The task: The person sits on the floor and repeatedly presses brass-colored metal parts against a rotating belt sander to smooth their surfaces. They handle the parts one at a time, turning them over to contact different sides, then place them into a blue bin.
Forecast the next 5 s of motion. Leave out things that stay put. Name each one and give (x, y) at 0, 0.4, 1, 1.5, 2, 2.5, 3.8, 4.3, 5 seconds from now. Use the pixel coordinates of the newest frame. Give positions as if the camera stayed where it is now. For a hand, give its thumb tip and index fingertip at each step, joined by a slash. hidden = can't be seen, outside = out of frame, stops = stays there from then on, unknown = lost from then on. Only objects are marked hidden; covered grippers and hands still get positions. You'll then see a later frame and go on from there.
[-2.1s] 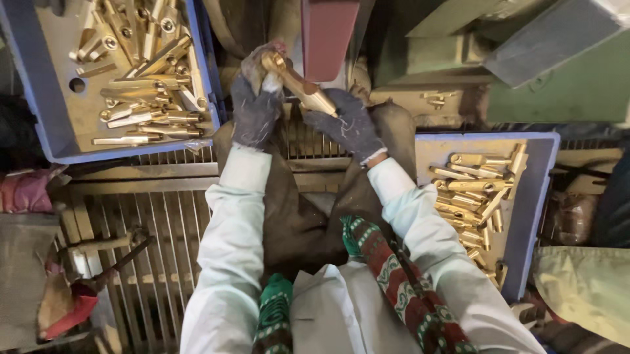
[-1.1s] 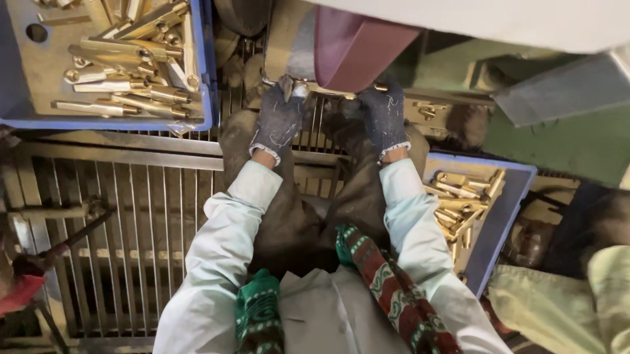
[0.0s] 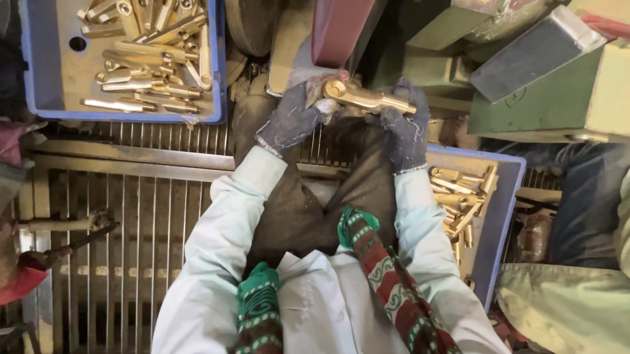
brass part with eye hole: (367, 97) (358, 95) (346, 95) (343, 83) (337, 82) (346, 137) (328, 112) (332, 142) (329, 110)
small gray and pink rag pad: (317, 87) (310, 84) (301, 88) (293, 79) (288, 81) (310, 113) (306, 92) (314, 113) (313, 83)
left hand: (336, 102)/(343, 77) (329, 87)/(330, 85) (317, 89)/(316, 92) (310, 82)/(309, 85) (306, 80)/(305, 79) (329, 142)/(329, 114) (313, 107)/(316, 99) (332, 142)/(336, 113) (325, 83)/(331, 89)
right hand: (388, 110)/(397, 89) (378, 94)/(386, 83) (369, 91)/(378, 81) (362, 80)/(372, 68) (356, 83)/(365, 69) (350, 163)/(366, 134) (327, 98)/(318, 98) (323, 178)/(331, 145) (309, 141)/(317, 114)

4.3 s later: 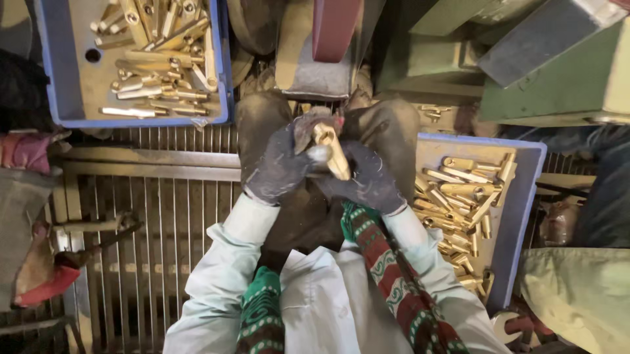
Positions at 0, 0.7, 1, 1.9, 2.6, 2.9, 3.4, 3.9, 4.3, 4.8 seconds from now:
brass part with eye hole: (333, 150) (331, 118) (332, 116) (139, 97) (103, 49) stops
brass part with eye hole: hidden hidden hidden hidden (415, 154) (346, 140) (330, 76) (338, 81) (315, 99) (311, 70)
small gray and pink rag pad: (309, 125) (312, 89) (313, 91) (135, 110) (279, 104) (288, 129) (281, 80) (293, 83) (268, 80) (276, 44)
left hand: (329, 154)/(333, 122) (324, 89)/(331, 93) (321, 89)/(332, 91) (92, 84)/(114, 72) (271, 118)/(290, 102) (307, 141)/(308, 112) (299, 83)/(302, 78) (313, 80)/(309, 86) (287, 101)/(287, 71) (294, 44)/(290, 44)
right hand: (325, 186)/(332, 152) (310, 149)/(317, 120) (315, 128)/(315, 125) (416, 175)/(432, 165) (404, 184)/(408, 169) (371, 159)/(379, 130) (353, 68)/(354, 61) (361, 73)/(364, 66) (329, 126)/(336, 102) (311, 96)/(312, 98)

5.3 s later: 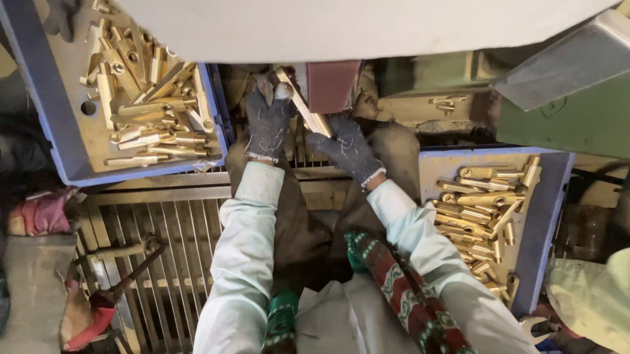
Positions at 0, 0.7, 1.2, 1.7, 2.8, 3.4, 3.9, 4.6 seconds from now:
brass part with eye hole: (306, 106) (333, 128) (321, 110) (323, 106) (349, 114) (341, 114) (331, 113) (340, 196)
small gray and pink rag pad: (266, 83) (273, 136) (273, 117) (274, 114) (301, 115) (291, 116) (285, 116) (281, 181)
left hand: (287, 86)/(275, 84) (292, 148)/(294, 122) (292, 115)/(290, 124) (293, 109)/(293, 106) (320, 111)/(317, 111) (310, 110)/(308, 113) (301, 112)/(299, 115) (300, 209)/(305, 166)
right hand: (308, 136)/(314, 125) (359, 139)/(362, 113) (343, 104)/(346, 92) (341, 102)/(353, 84) (375, 115)/(383, 98) (355, 104)/(365, 96) (350, 107)/(359, 95) (351, 217)/(374, 193)

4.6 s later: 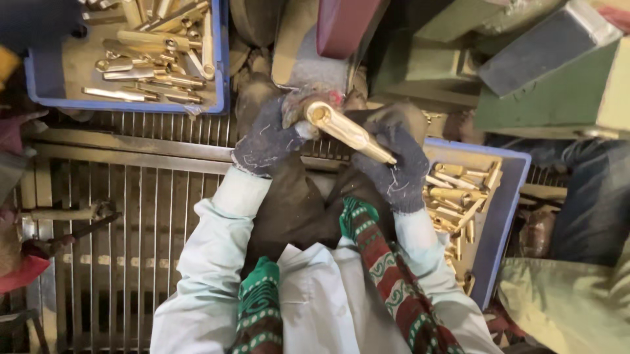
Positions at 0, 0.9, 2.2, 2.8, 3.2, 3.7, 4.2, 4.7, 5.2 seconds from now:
brass part with eye hole: (349, 133) (349, 74) (332, 103) (337, 139) (330, 108) (334, 109) (136, 67) (158, 31) (158, 31)
brass part with eye hole: hidden hidden hidden hidden hidden hidden hidden (445, 194) (374, 166)
small gray and pink rag pad: (298, 104) (294, 73) (309, 83) (321, 108) (313, 82) (315, 92) (134, 87) (200, 72) (335, 122)
left hand: (314, 131)/(321, 98) (318, 78)/(312, 68) (317, 97)/(322, 82) (334, 126)/(350, 106) (327, 83)/(336, 82) (323, 96)/(329, 92) (94, 67)/(109, 55) (182, 60)/(203, 50) (341, 162)/(345, 119)
right hand: (354, 160)/(381, 137) (368, 80)/(376, 66) (334, 97)/(325, 99) (327, 177)/(326, 143) (311, 134)/(317, 114) (323, 119)/(323, 120) (431, 166)/(453, 155) (450, 207)/(454, 191) (418, 173)/(391, 187)

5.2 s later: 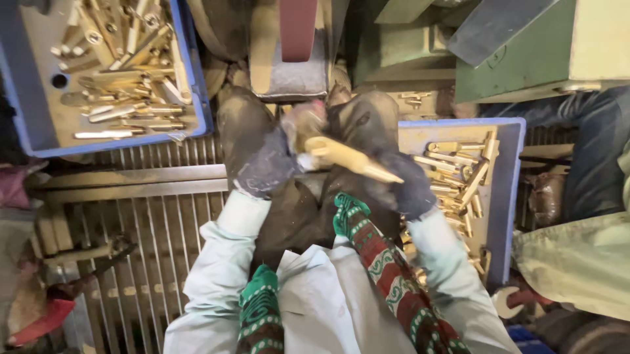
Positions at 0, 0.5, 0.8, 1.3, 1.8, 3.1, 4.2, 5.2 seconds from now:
brass part with eye hole: (351, 158) (324, 110) (307, 65) (318, 70) (284, 73) (309, 87) (303, 61) (335, 67)
small gray and pink rag pad: (303, 122) (273, 104) (256, 70) (275, 74) (235, 57) (251, 75) (258, 69) (287, 70)
left hand: (316, 160)/(313, 117) (292, 126)/(290, 100) (278, 75)/(280, 63) (295, 70)/(291, 75) (264, 71)/(255, 44) (270, 96)/(267, 67) (276, 65)/(277, 67) (306, 68)/(306, 66)
right hand: (397, 157)/(374, 175) (355, 112)/(356, 93) (331, 68)/(331, 59) (340, 60)/(343, 57) (297, 109)/(307, 81) (333, 105)/(341, 77) (320, 48)/(327, 40) (357, 64)/(364, 54)

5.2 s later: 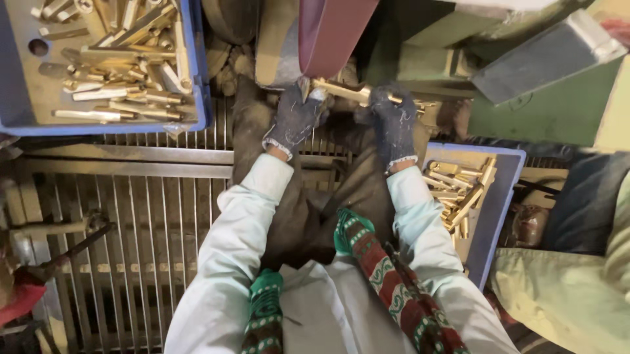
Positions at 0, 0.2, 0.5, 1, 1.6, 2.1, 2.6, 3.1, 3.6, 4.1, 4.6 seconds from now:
brass part with eye hole: (354, 93) (354, 94) (354, 82) (340, 84) (342, 85) (346, 153) (320, 118) (325, 117) (328, 170) (320, 116) (319, 112)
small gray and pink rag pad: (304, 88) (305, 89) (300, 80) (286, 86) (282, 86) (295, 131) (300, 99) (301, 95) (308, 149) (303, 91) (302, 97)
left hand: (324, 90)/(323, 87) (323, 88)/(321, 89) (320, 86)/(319, 83) (305, 87)/(302, 88) (304, 92)/(304, 81) (318, 162)/(328, 125) (316, 97)/(324, 92) (310, 105)/(309, 94) (328, 177)/(332, 140) (315, 93)/(327, 85) (306, 97)/(313, 92)
right hand: (377, 95)/(385, 83) (373, 90)/(378, 83) (379, 84)/(388, 70) (361, 82)/(372, 72) (365, 101)/(373, 78) (354, 180)/(377, 150) (308, 152)/(308, 127) (321, 113)/(315, 120) (315, 195)/(325, 163) (301, 156)/(311, 126) (306, 122)/(303, 127)

